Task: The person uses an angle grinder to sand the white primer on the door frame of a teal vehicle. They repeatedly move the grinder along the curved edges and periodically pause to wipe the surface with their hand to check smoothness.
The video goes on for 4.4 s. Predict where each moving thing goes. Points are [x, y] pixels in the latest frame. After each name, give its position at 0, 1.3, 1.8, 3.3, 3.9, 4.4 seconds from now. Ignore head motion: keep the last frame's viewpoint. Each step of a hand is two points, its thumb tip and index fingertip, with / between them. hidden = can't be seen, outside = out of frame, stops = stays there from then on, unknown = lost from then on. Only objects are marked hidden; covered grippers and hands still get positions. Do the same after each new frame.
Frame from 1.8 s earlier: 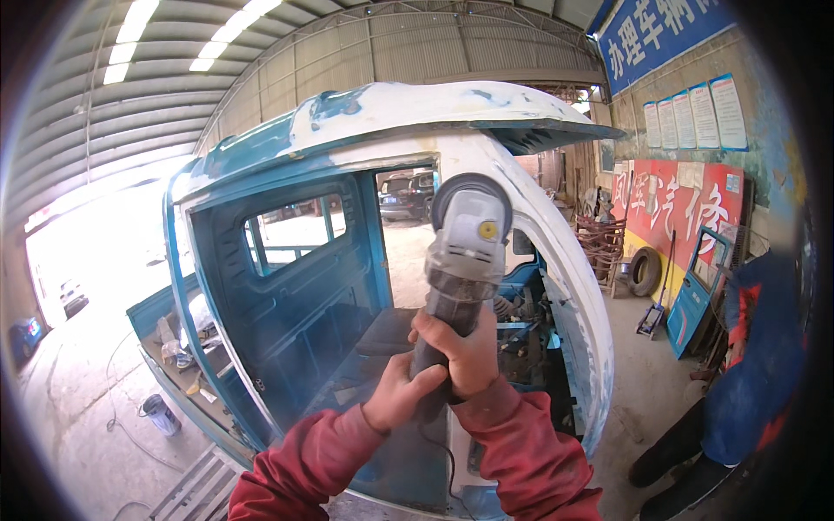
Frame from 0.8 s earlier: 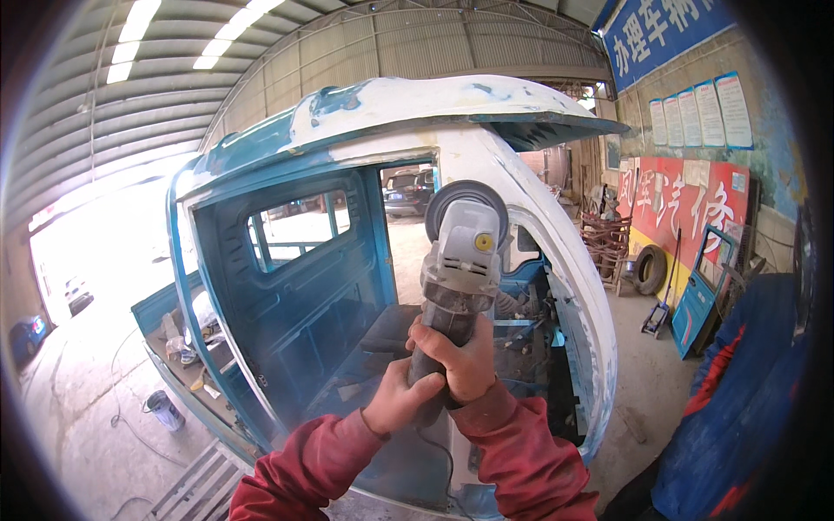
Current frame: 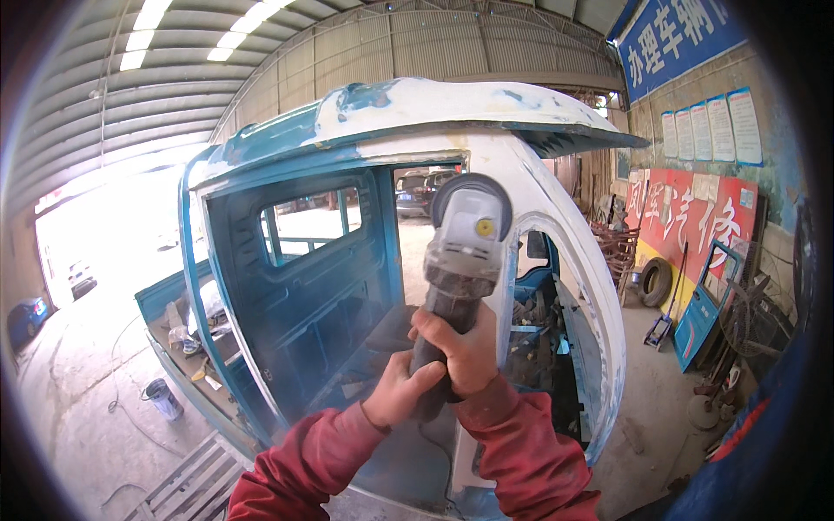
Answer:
grey and black angle grinder: [459, 280] [456, 244] [440, 235] [362, 232] [445, 238] [457, 248]
left hand: [441, 365]/[449, 365] [433, 327]/[449, 339] [420, 316]/[441, 335] [357, 305]/[391, 327] [431, 318]/[451, 334] [435, 329]/[447, 341]
right hand: [417, 316]/[424, 303] [414, 269]/[424, 265] [403, 259]/[410, 258] [328, 259]/[340, 258] [405, 264]/[416, 260] [416, 272]/[419, 272]

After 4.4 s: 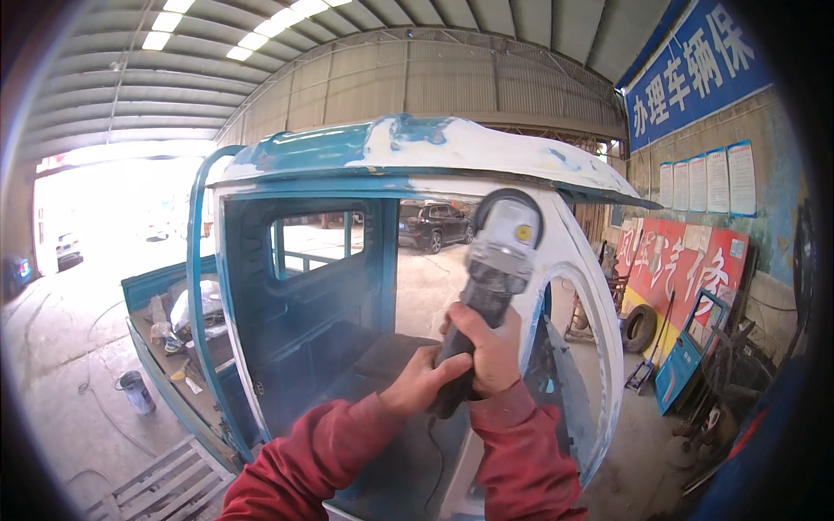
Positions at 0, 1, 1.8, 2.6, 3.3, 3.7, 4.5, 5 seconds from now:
grey and black angle grinder: [491, 287] [500, 278] [481, 304] [497, 319] [505, 331] [511, 333] [492, 343] [491, 355]
left hand: [465, 359]/[468, 371] [476, 356]/[480, 366] [469, 376]/[471, 383] [482, 391]/[481, 391] [488, 402]/[487, 398] [494, 407]/[491, 399] [486, 409]/[486, 406] [491, 417]/[493, 414]
right hand: [456, 305]/[456, 305] [466, 303]/[470, 293] [453, 332]/[457, 321] [470, 347]/[472, 342] [471, 361]/[475, 348] [481, 362]/[483, 352] [468, 374]/[471, 356] [468, 381]/[472, 368]

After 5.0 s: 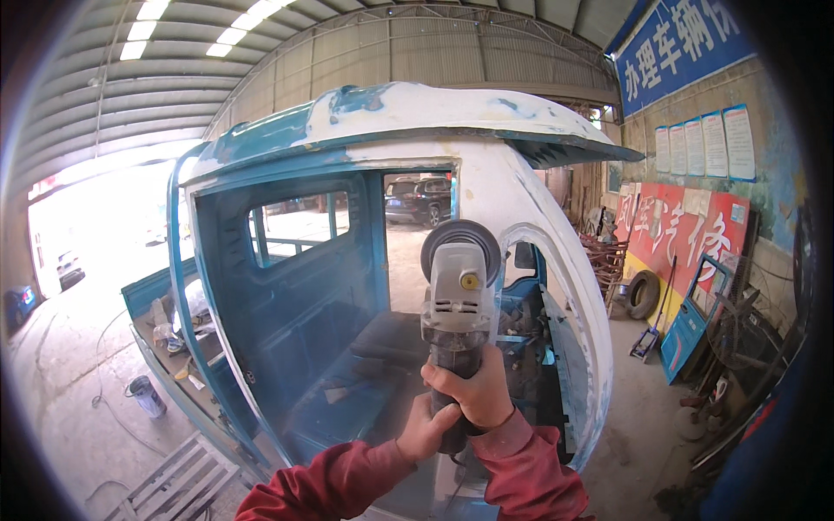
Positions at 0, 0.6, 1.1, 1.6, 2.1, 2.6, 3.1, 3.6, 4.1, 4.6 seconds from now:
grey and black angle grinder: [456, 332] [480, 307] [464, 305] [472, 295] [472, 287] [459, 284] [463, 265] [463, 263] [467, 266] [473, 281]
left hand: [460, 400]/[467, 396] [463, 391]/[467, 386] [460, 382]/[464, 382] [460, 373]/[464, 377] [460, 371]/[463, 375] [449, 363]/[456, 368] [449, 355]/[459, 361] [451, 349]/[460, 357] [452, 353]/[461, 361] [456, 365]/[461, 371]
right hand: [426, 363]/[436, 347] [438, 348]/[444, 331] [431, 338]/[437, 324] [436, 326]/[441, 315] [435, 322]/[441, 309] [422, 318]/[429, 305] [426, 302]/[433, 290] [428, 294]/[432, 290] [429, 300]/[436, 291] [438, 311]/[441, 304]

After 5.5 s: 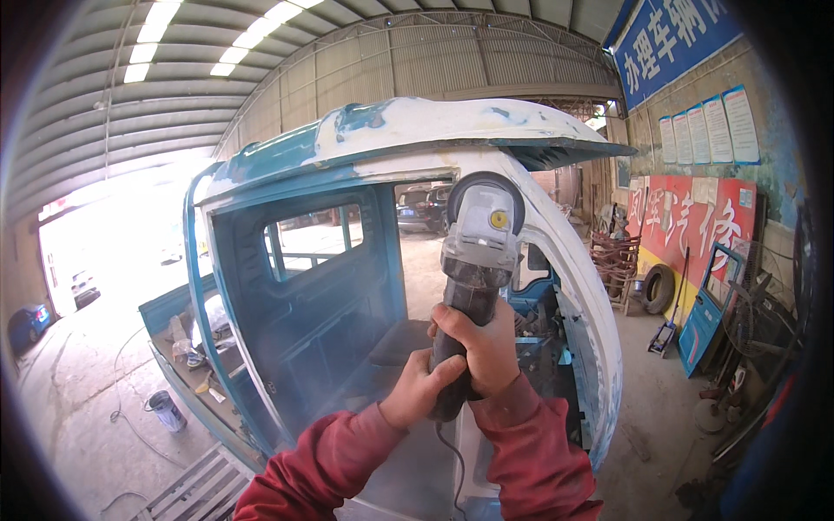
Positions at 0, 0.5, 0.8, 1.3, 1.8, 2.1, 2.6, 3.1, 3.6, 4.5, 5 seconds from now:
grey and black angle grinder: [474, 279] [466, 267] [473, 276] [483, 294] [493, 310] [490, 308] [465, 269] [456, 254] [461, 260] [469, 303] [466, 308]
left hand: [459, 360]/[468, 367] [452, 349]/[464, 359] [458, 358]/[466, 367] [465, 373]/[467, 379] [472, 385]/[472, 390] [470, 383]/[468, 388] [448, 352]/[455, 363] [440, 336]/[452, 350] [444, 340]/[454, 353] [456, 379]/[460, 384] [462, 381]/[466, 382]
right hand: [438, 312]/[444, 302] [429, 298]/[437, 288] [436, 307]/[442, 296] [449, 320]/[449, 319] [457, 336]/[460, 329] [454, 335]/[456, 328] [427, 297]/[434, 290] [417, 281]/[425, 276] [423, 286]/[430, 280] [433, 335]/[439, 325] [434, 339]/[440, 328]

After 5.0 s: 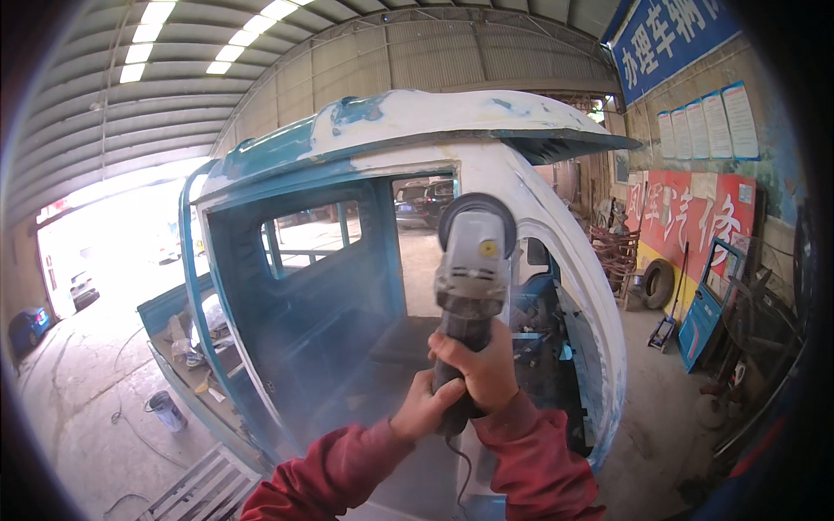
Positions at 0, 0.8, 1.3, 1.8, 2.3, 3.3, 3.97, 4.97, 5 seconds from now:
grey and black angle grinder: [468, 306] [490, 312] [491, 317] [487, 314] [492, 304] [497, 282] [492, 266] [489, 274] [491, 286]
left hand: [464, 380]/[468, 381] [482, 386]/[486, 383] [486, 388]/[487, 384] [486, 393]/[490, 394] [491, 388]/[499, 385] [503, 366]/[512, 363] [495, 352]/[506, 355] [489, 358]/[502, 358] [491, 364]/[503, 364]
right hand: [435, 338]/[441, 326] [458, 345]/[462, 329] [459, 349]/[463, 331] [455, 354]/[460, 337] [461, 348]/[465, 327] [462, 323]/[467, 304] [458, 306]/[463, 293] [453, 311]/[462, 293] [453, 319]/[460, 301]

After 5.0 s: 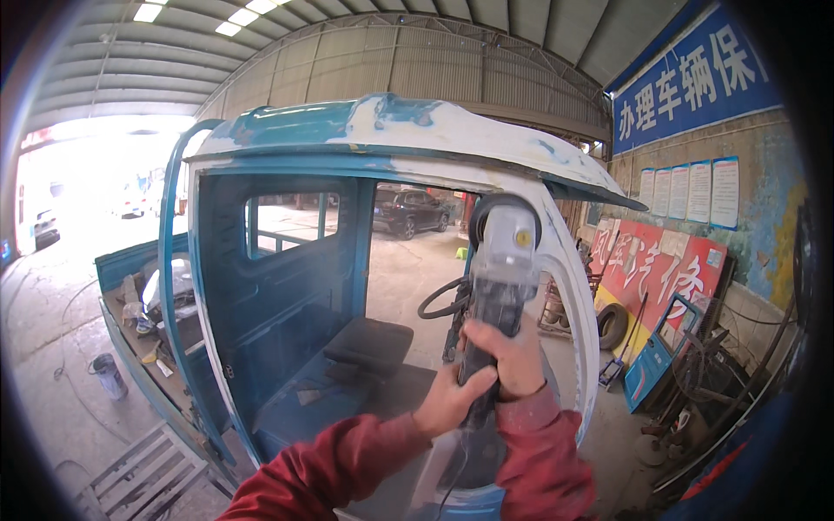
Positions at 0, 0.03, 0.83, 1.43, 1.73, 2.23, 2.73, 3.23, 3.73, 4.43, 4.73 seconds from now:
grey and black angle grinder: [499, 294] [499, 306] [499, 285] [498, 314] [504, 296] [513, 314] [537, 340] [537, 359] [526, 362] [520, 329] [514, 349]
left hand: [487, 371]/[493, 373] [488, 377]/[491, 379] [488, 365]/[494, 371] [490, 385]/[492, 385] [494, 380]/[498, 380] [504, 392]/[507, 385] [529, 406]/[527, 399] [539, 420]/[537, 410] [531, 419]/[530, 409] [524, 405]/[526, 397] [520, 414]/[521, 405]
right hand: [469, 324]/[473, 308] [467, 332]/[471, 315] [469, 322]/[472, 311] [467, 342]/[471, 330] [474, 337]/[477, 322] [486, 355]/[486, 332] [506, 365]/[511, 341] [508, 387]/[512, 359] [496, 386]/[499, 363] [496, 368]/[499, 349] [488, 381]/[489, 364]

